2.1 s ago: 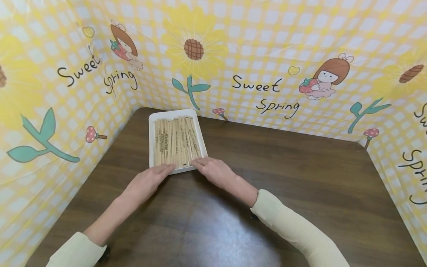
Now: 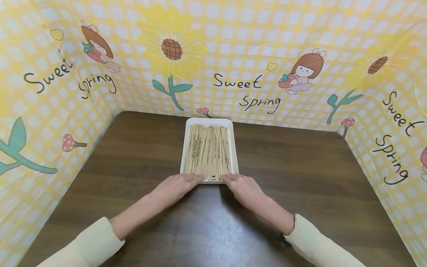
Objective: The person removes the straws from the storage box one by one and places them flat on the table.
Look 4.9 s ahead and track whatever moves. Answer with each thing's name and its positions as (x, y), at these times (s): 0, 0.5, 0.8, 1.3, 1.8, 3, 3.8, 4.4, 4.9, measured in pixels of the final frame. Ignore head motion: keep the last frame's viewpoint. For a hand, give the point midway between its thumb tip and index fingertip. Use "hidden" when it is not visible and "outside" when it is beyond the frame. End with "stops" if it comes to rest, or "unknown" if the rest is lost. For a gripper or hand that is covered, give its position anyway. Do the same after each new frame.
white plastic storage tray: (209, 150) (223, 152) (230, 152) (238, 151) stops
left hand: (190, 180) (202, 180) (209, 179) (214, 177) stops
right hand: (220, 179) (233, 182) (239, 183) (247, 181) (246, 180) (237, 152) (232, 155) stops

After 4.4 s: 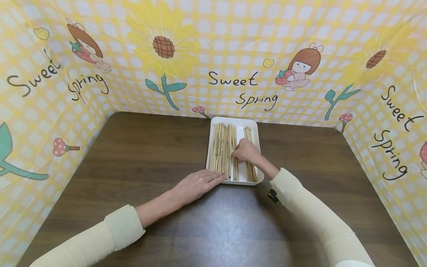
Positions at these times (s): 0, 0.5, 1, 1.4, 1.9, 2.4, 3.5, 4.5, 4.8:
paper-wrapped straw: (236, 153) (235, 152) (242, 151) (252, 150) (279, 151) (295, 162) (294, 166) (289, 158) (289, 158)
right hand: (229, 156) (229, 153) (230, 149) (239, 145) (266, 145) (282, 157) (281, 157) (236, 148) (232, 150)

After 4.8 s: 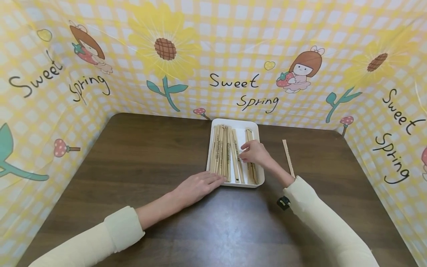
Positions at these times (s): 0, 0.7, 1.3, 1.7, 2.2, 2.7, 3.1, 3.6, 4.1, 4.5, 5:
paper-wrapped straw: (236, 156) (237, 157) (238, 157) (249, 151) (278, 156) (297, 165) (296, 168) stops
right hand: (232, 152) (230, 154) (231, 151) (242, 146) (269, 151) (287, 160) (286, 162) (281, 151) (244, 143) (229, 145) (225, 147)

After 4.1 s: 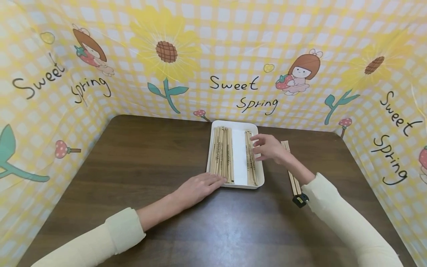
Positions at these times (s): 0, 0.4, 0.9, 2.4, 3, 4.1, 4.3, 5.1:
paper-wrapped straw: (232, 155) (232, 155) (232, 156) (253, 153) (288, 158) (296, 168) stops
right hand: (244, 145) (229, 146) (225, 149) (246, 140) (278, 152) (285, 160) (285, 158) (249, 143)

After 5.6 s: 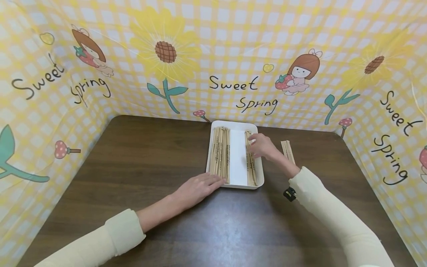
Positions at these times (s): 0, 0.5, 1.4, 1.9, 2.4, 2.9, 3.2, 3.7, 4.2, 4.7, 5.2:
paper-wrapped straw: (251, 157) (250, 158) (249, 153) (270, 154) (296, 159) (302, 170) (301, 169) (300, 168) (297, 165) stops
right hand: (241, 145) (242, 150) (242, 144) (260, 142) (285, 151) (290, 159) (288, 159) (285, 159) (281, 150) (254, 143) (239, 145)

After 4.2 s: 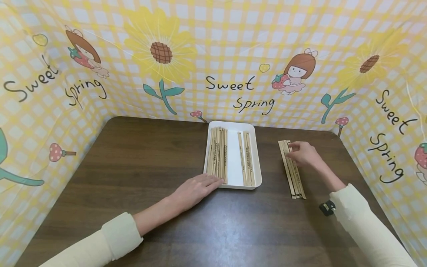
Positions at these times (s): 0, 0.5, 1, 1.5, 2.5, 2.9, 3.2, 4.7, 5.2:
paper-wrapped straw: (242, 158) (242, 158) (242, 158) (242, 158) (264, 153) (288, 160) (302, 166) (302, 170) (302, 170)
right hand: (279, 150) (251, 143) (237, 146) (234, 153) (254, 141) (276, 150) (290, 156) (276, 154) (248, 144)

